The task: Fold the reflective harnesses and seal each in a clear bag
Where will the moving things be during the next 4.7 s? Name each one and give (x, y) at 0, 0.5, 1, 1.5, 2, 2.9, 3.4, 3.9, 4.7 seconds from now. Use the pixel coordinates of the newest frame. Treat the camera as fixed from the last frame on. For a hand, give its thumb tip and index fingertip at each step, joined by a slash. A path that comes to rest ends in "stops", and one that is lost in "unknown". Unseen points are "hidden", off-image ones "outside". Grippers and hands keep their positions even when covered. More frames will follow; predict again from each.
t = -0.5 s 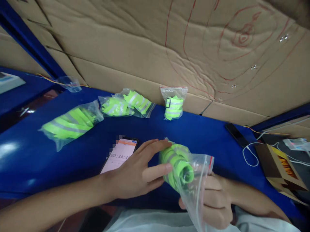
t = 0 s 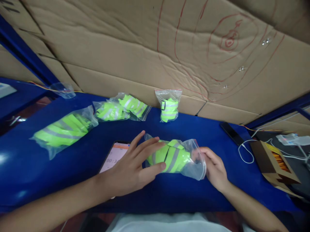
clear zip bag with red seal: (177, 158) (175, 160) (174, 163) (179, 159) (181, 159) (174, 161) (170, 163) (167, 162) (161, 165)
folded neon green reflective harness: (170, 157) (170, 159) (169, 163) (174, 160) (181, 158) (184, 146) (181, 142) stops
left hand: (154, 164)/(163, 167) (152, 165)/(169, 165) (152, 171)/(170, 168) (155, 166)/(166, 159) (157, 160)/(155, 158) unknown
right hand: (202, 157)/(191, 156) (183, 169)/(186, 158) (180, 168)/(178, 158) (186, 160)/(182, 161) (197, 157)/(191, 147) (197, 138)/(194, 141) (213, 166)/(197, 137) (209, 147)/(197, 136) (184, 176)/(179, 150)

